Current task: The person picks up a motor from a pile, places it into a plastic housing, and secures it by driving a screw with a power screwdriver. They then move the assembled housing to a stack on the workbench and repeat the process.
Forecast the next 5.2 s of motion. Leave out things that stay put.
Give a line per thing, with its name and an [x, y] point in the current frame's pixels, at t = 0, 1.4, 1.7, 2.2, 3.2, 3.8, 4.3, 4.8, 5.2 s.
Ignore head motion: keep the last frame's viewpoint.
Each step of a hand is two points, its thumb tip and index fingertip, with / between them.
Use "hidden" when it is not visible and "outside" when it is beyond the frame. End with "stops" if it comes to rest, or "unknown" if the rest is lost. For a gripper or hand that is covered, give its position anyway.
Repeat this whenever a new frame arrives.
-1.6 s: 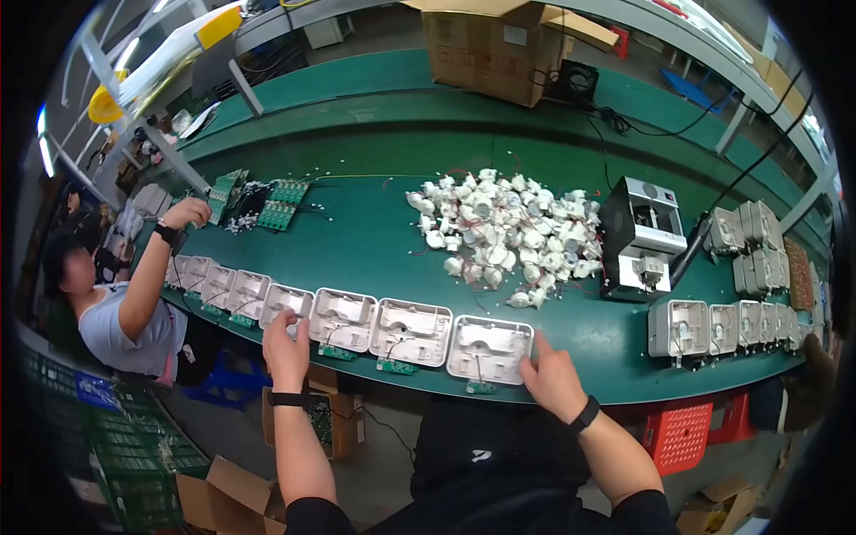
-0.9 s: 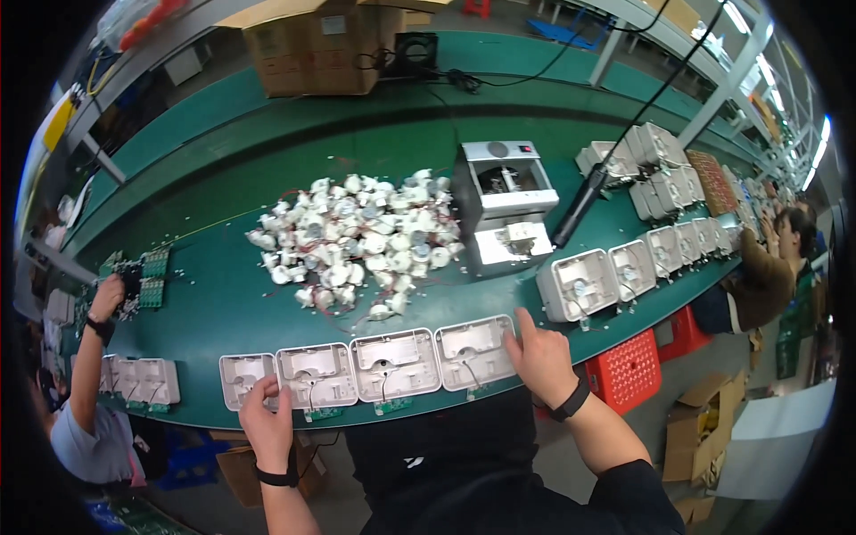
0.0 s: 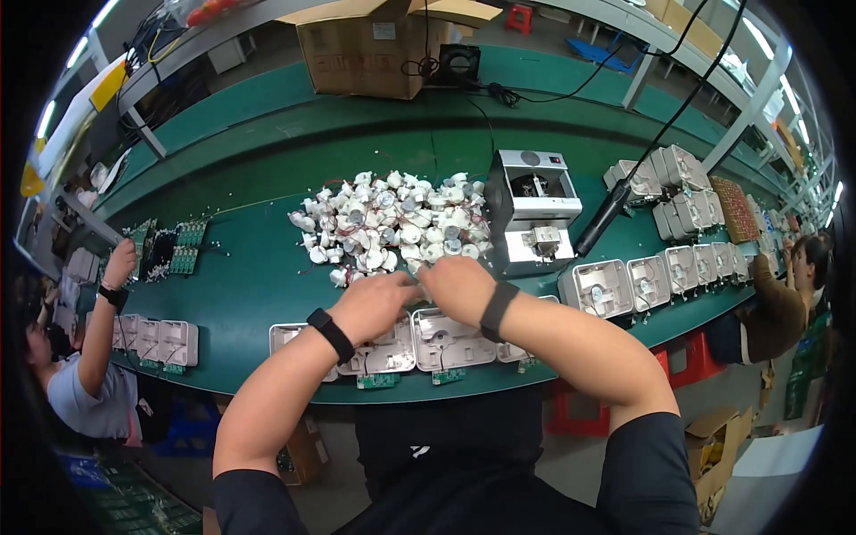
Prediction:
small round wired motor: hidden hidden hidden hidden hidden hidden [443, 235] [462, 192] [488, 379]
small round wired motor: hidden hidden hidden hidden [431, 175] [373, 295] [344, 336] [390, 349] [470, 407]
small round wired motor: hidden hidden hidden hidden [435, 179] [382, 290] [355, 332] [401, 356] [480, 415]
small round wired motor: hidden hidden hidden hidden [424, 173] [359, 304] [332, 343] [375, 355] [461, 408]
left hand: [401, 311]/[414, 296] [443, 378]/[438, 332] [438, 377]/[433, 333] [349, 384]/[326, 356] [370, 272]/[407, 275] [347, 272]/[369, 260] [326, 313]/[343, 298] [368, 321]/[396, 312] [472, 369]/[498, 372]
right hand: [432, 288]/[433, 286] [418, 305]/[398, 307] [421, 303]/[402, 304] [420, 295]/[406, 298] [420, 204]/[409, 181] [447, 241]/[445, 229] [448, 260]/[448, 242] [458, 211]/[458, 191] [497, 393]/[481, 363]

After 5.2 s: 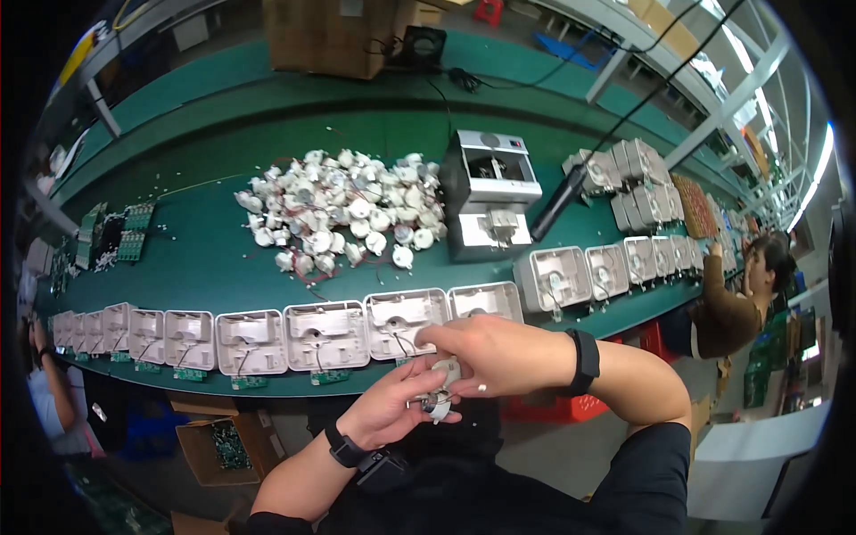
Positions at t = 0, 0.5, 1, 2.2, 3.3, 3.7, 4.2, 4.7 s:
small round wired motor: [447, 370] [456, 378] [483, 323] stops
small round wired motor: [428, 400] [445, 406] [455, 400] [410, 380] [398, 389] [395, 333] stops
small round wired motor: [439, 408] [455, 420] [458, 424] [428, 391] [378, 391] [328, 376] [344, 379] [355, 376]
small round wired motor: [419, 401] [434, 409] [446, 405] [400, 391] [374, 413] [309, 394] [324, 391] [343, 391]
left hand: [428, 360]/[455, 363] [434, 364]/[469, 381] [468, 398]/[483, 385] [419, 385]/[424, 357] [406, 402]/[390, 375] [337, 381]/[335, 359] [347, 390]/[344, 364] [362, 386]/[356, 375]
right hand: [456, 385]/[438, 354] [472, 397]/[468, 372] [495, 336]/[496, 314] [486, 338]/[478, 323] [407, 397]/[403, 374] [406, 347]/[406, 332] [408, 344]/[403, 327] [390, 396]/[380, 361]

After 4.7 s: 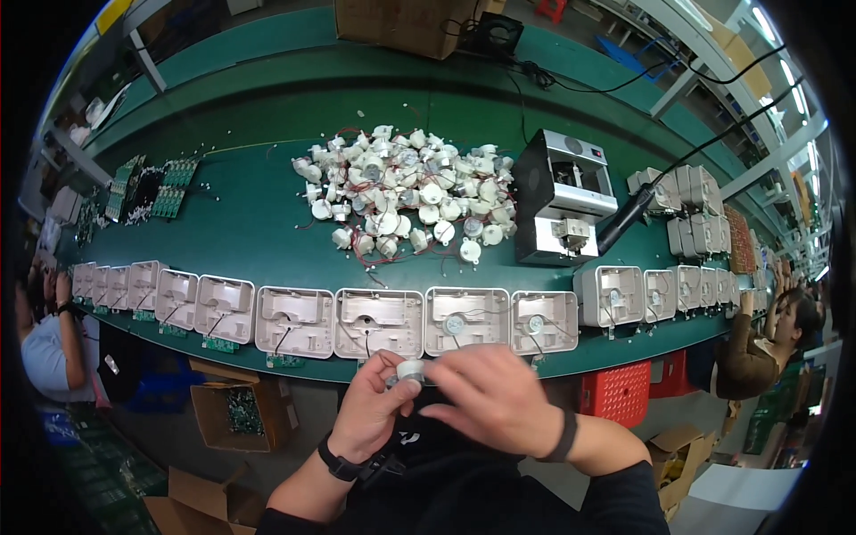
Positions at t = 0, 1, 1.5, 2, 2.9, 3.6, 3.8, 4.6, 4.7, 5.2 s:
small round wired motor: [411, 370] [367, 320] [370, 326] stops
small round wired motor: [393, 383] [331, 391] [342, 395] [349, 406] [286, 332] [291, 316] [290, 317] [281, 321] stops
black corded power screwdriver: [626, 218] [626, 218] [626, 218] [626, 218] [626, 218] [632, 229] [627, 223] [683, 221] [667, 215] [656, 332]
left hand: [414, 380]/[409, 367] [333, 401]/[333, 372] [361, 405]/[346, 373] [376, 410]/[358, 380] [285, 348]/[280, 325] [284, 332]/[280, 309] [288, 331]/[283, 307] [278, 337]/[276, 310] stops
right hand: [447, 396]/[448, 362] [385, 346]/[369, 329] [344, 395]/[346, 378] [352, 377]/[362, 378] [433, 426]/[427, 405] [633, 200]/[632, 214] [618, 200]/[617, 206] [687, 193]/[680, 190] [662, 187]/[661, 184] [653, 317]/[658, 297]

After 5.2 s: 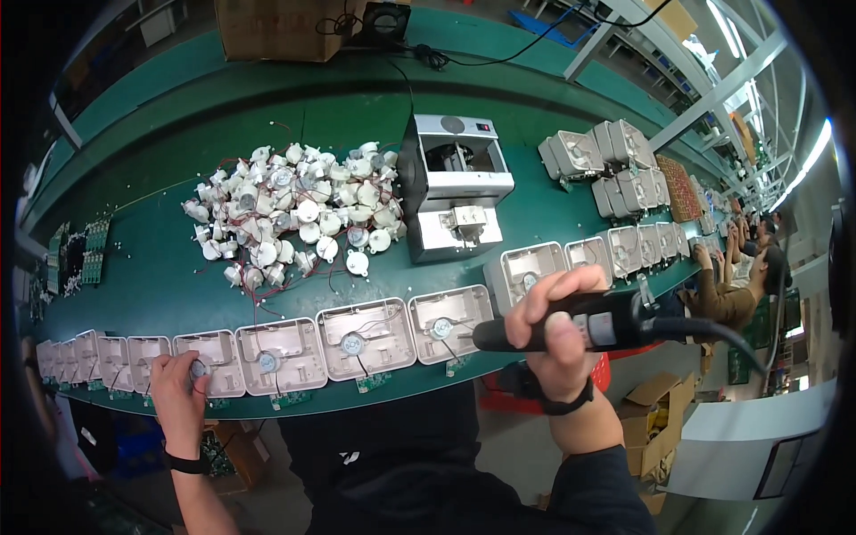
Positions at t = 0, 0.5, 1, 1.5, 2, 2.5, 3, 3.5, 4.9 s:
black corded power screwdriver: [568, 325] [540, 331] [533, 340] [581, 224] [528, 336] [494, 338] [576, 219] [581, 311] [438, 353]
left hand: [200, 384]/[190, 357] [198, 385]/[190, 357] [198, 385]/[189, 358] [200, 386]/[191, 357] [203, 385]/[193, 357] [202, 384]/[193, 356] [203, 384]/[194, 356] [214, 391]/[204, 362] [217, 387]/[207, 359]
right hand: [554, 313]/[563, 284] [515, 325]/[533, 296] [503, 339]/[523, 312] [557, 200]/[565, 187] [503, 325]/[517, 292] [446, 340]/[470, 305] [563, 194]/[568, 180] [590, 298]/[586, 268] [378, 358]/[400, 322]

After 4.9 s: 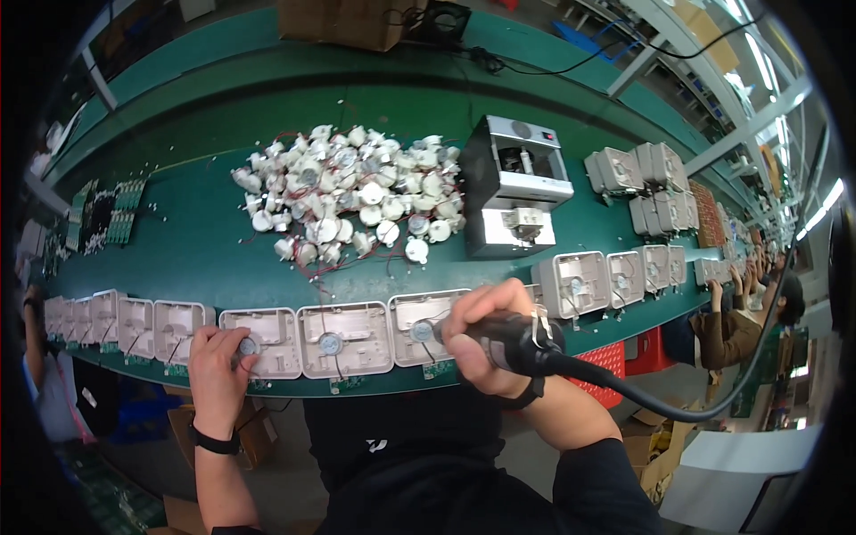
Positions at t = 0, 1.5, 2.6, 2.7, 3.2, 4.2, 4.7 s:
white plastic housing: [431, 328] [431, 328] [442, 326] [443, 325] [476, 330] [503, 318] [475, 313]
small round wired motor: [421, 330] [421, 330] [422, 331] [423, 332] [449, 335] [486, 322] [458, 319]
black corded power screwdriver: [506, 340] [464, 342] [630, 385] [631, 385] [626, 378] [615, 363] [607, 356]
left hand: [249, 363]/[243, 333] [253, 359]/[244, 330] [396, 362]/[432, 298] [396, 363]/[433, 298] [417, 365]/[465, 295] [469, 360]/[463, 289] [455, 359]/[428, 289]
right hand: [447, 341]/[472, 308] [400, 347]/[420, 310] [621, 386]/[630, 361] [622, 385]/[631, 360] [618, 372]/[629, 354] [608, 353]/[619, 340] [597, 350]/[612, 335]

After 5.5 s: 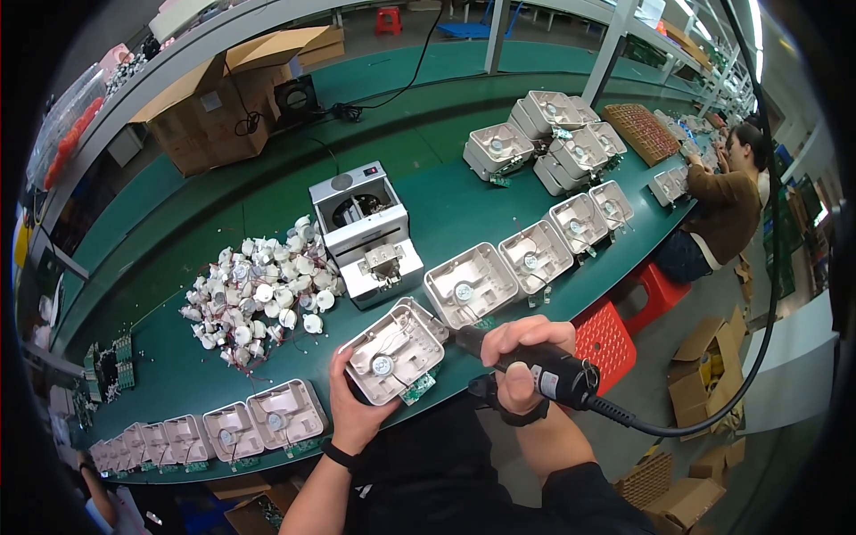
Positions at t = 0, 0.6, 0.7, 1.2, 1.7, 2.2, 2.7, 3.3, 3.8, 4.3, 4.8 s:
white plastic housing: [395, 354] [404, 339] [406, 339] [403, 337] [405, 333] [404, 326] [402, 325] [456, 318] [535, 273] [543, 256] [543, 256]
small round wired motor: [381, 365] [393, 347] [394, 346] [394, 348] [393, 340] [395, 334] [390, 332] [445, 326] [527, 280] [540, 261] [540, 261]
black corded power screwdriver: [532, 364] [560, 380] [562, 384] [567, 382] [573, 379] [577, 376] [638, 335] [651, 300] [674, 299] [661, 323] [559, 307]
stack of white housings: [471, 285] [471, 285] [471, 285] [471, 285] [471, 285] [474, 283] [480, 285] [526, 274] [589, 240] [591, 229] [591, 229]
stack of white housings: [536, 255] [536, 255] [536, 255] [536, 255] [536, 255] [541, 255] [550, 256] [584, 245] [625, 219] stops
stack of white housings: [579, 223] [579, 223] [579, 223] [579, 223] [579, 223] [579, 223] [590, 223] [615, 214] [646, 197] stops
stack of white housings: [611, 205] [611, 205] [611, 205] [611, 205] [611, 205] [611, 205] [623, 205] [640, 197] [662, 185] stops
left hand: [395, 397]/[347, 348] [405, 385]/[351, 320] [405, 381]/[350, 321] [403, 380]/[342, 333] [394, 377]/[345, 319] [393, 377]/[336, 325] [336, 353]/[346, 344] [388, 346]/[404, 347] [476, 298]/[483, 300] [500, 286]/[500, 278] [286, 449]/[263, 432]
right hand: [506, 377]/[531, 336] [553, 406]/[562, 352] [553, 410]/[563, 360] [552, 400]/[564, 359] [557, 393]/[569, 356] [559, 389]/[572, 356] [634, 321]/[643, 315] [656, 277]/[657, 281] [682, 278]/[680, 282] [674, 300]/[673, 298] [577, 270]/[570, 264]

